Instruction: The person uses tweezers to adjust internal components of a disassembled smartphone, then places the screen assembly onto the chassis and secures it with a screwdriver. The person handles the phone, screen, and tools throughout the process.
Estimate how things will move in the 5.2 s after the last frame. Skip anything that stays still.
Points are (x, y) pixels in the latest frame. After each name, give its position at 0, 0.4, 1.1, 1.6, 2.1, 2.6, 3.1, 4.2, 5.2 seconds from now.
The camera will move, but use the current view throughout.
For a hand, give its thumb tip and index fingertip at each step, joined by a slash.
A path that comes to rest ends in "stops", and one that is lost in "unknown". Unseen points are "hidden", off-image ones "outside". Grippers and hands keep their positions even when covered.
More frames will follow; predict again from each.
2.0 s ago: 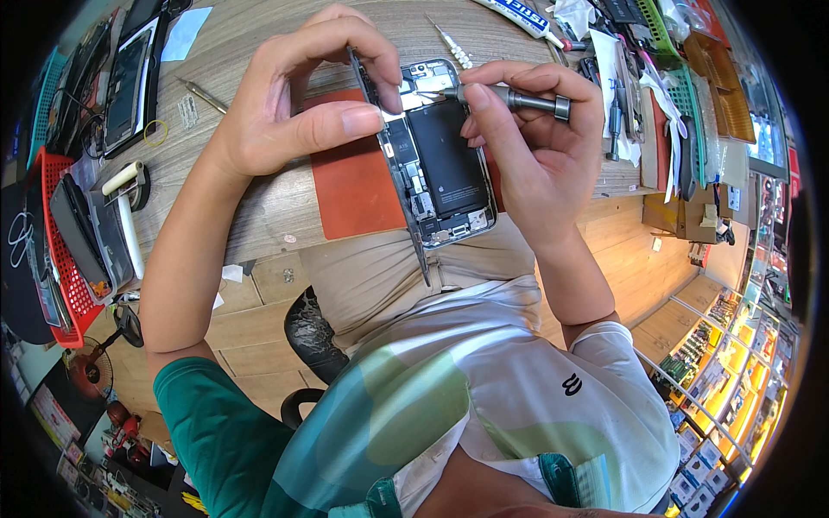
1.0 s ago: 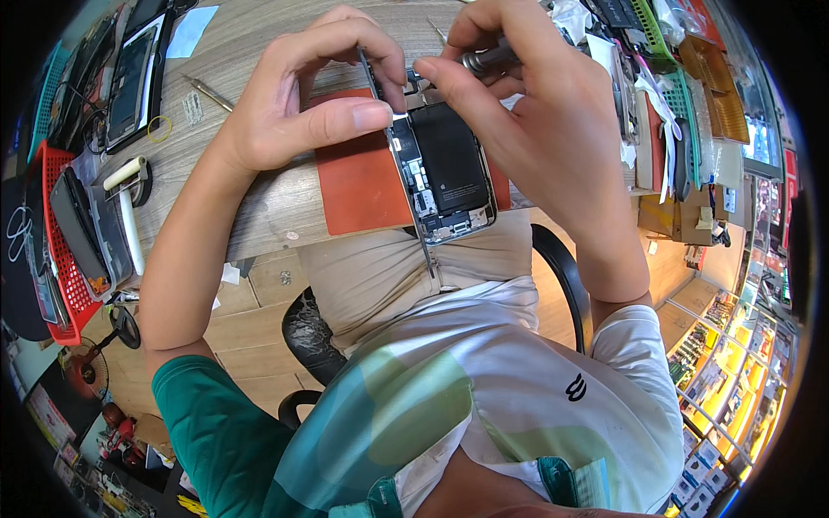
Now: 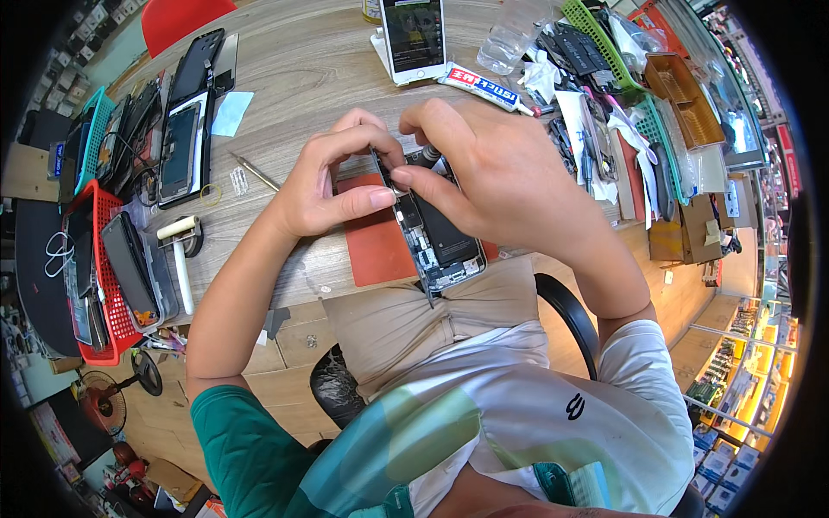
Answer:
silver precision screwdriver: (426, 154) (427, 155) (428, 155) (548, 210) (541, 253) (521, 175) (511, 191) stops
left hand: (390, 203)/(395, 163) (390, 204)/(396, 165) (389, 201)/(396, 165) (380, 206)/(395, 166) (371, 186)/(390, 166) (372, 187)/(381, 165) (372, 189)/(381, 168) (371, 192)/(378, 168) (375, 183)/(386, 146)
right hand: (406, 166)/(431, 139) (402, 171)/(429, 140) (420, 175)/(430, 138) (522, 217)/(551, 171) (516, 258)/(550, 215) (524, 205)/(525, 193) (582, 194)/(593, 187) (593, 165)/(600, 156) (577, 95)/(580, 87)

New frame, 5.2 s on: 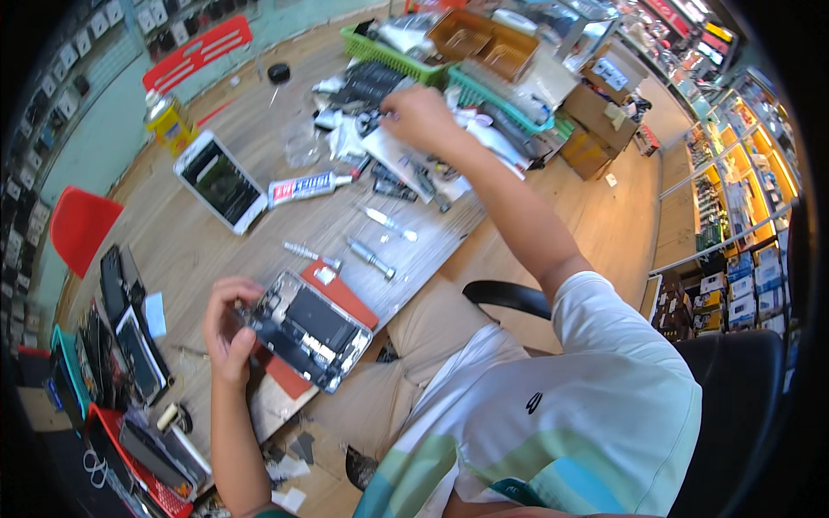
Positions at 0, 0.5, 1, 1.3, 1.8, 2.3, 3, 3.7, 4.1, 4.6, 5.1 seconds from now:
left hand: (250, 334)/(251, 294) (272, 324)/(258, 293) (265, 327)/(252, 294) (261, 336)/(254, 303) (255, 344)/(254, 315) (254, 343)/(253, 314) (259, 334)/(257, 311) (259, 336)/(259, 310) (258, 334)/(259, 308) (253, 336)/(253, 312) (251, 336)/(255, 308)
right hand: (385, 123)/(384, 113) (379, 127)/(386, 110) (389, 126)/(373, 105) (390, 128)/(373, 115) (389, 162)/(375, 144) (421, 162)/(415, 149) (412, 158)/(405, 144) (404, 149)/(405, 140) (406, 150)/(405, 135) (512, 113)/(518, 87) (464, 200)/(467, 186)

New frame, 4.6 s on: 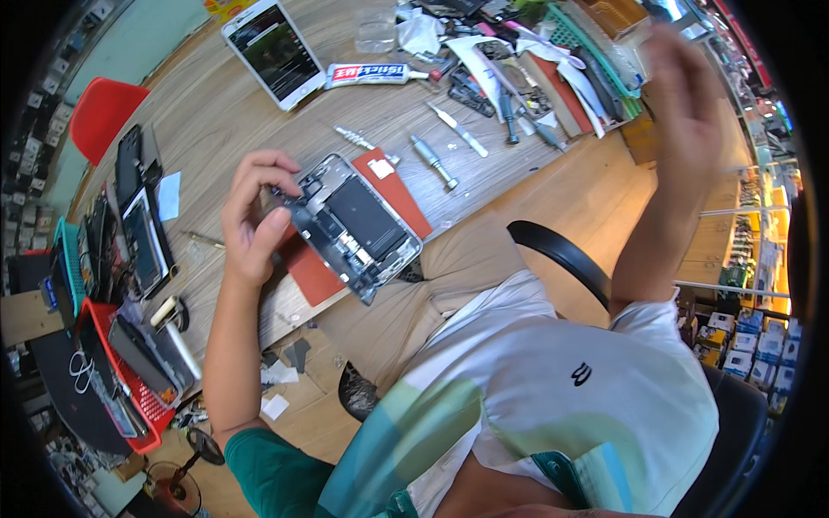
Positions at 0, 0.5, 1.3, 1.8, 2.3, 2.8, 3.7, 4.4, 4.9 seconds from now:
gray precision screwdriver: (545, 132) (545, 131) (453, 214) (456, 215) (459, 213) (459, 215) (457, 216) (463, 218) (460, 223)
right hand: (636, 66)/(644, 46) (543, 136)/(549, 123) (457, 217)/(452, 161) (459, 221)/(454, 168) (459, 222)/(456, 168) (456, 224)/(453, 172) (459, 225)/(456, 171) (465, 227)/(460, 173) (459, 235)/(456, 181)

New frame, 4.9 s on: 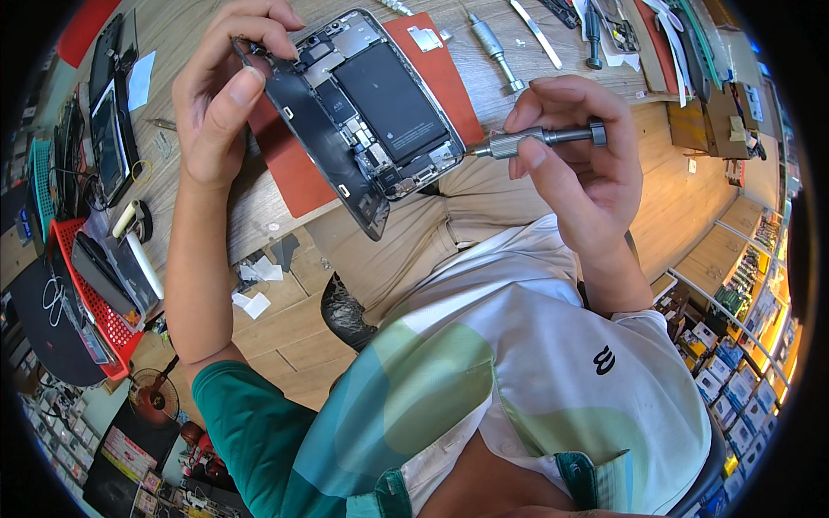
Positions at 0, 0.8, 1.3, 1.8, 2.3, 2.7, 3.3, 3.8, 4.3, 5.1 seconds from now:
opened smartphone with raised screen: (361, 117) (364, 113) (367, 108) (364, 107) (364, 107) (365, 107) (358, 120) (356, 141) stops
gray precision screwdriver: (536, 140) (530, 117) (414, 24) (409, 28) (409, 30) (408, 33) (343, 38) hidden hidden hidden
left hand: (238, 93)/(277, 48) (251, 93)/(282, 51) (272, 94)/(295, 56) (275, 94)/(296, 57) (272, 93)/(295, 58) (275, 93)/(297, 59) (282, 89)/(294, 56) stops
right hand: (521, 154)/(537, 82) (529, 118)/(534, 56) (400, 15)/outside (394, 21)/outside (394, 26)/outside (390, 30)/outside (321, 51)/(311, 15) (280, 59)/(289, 34) (319, 56)/(333, 31) (319, 58)/(324, 23)

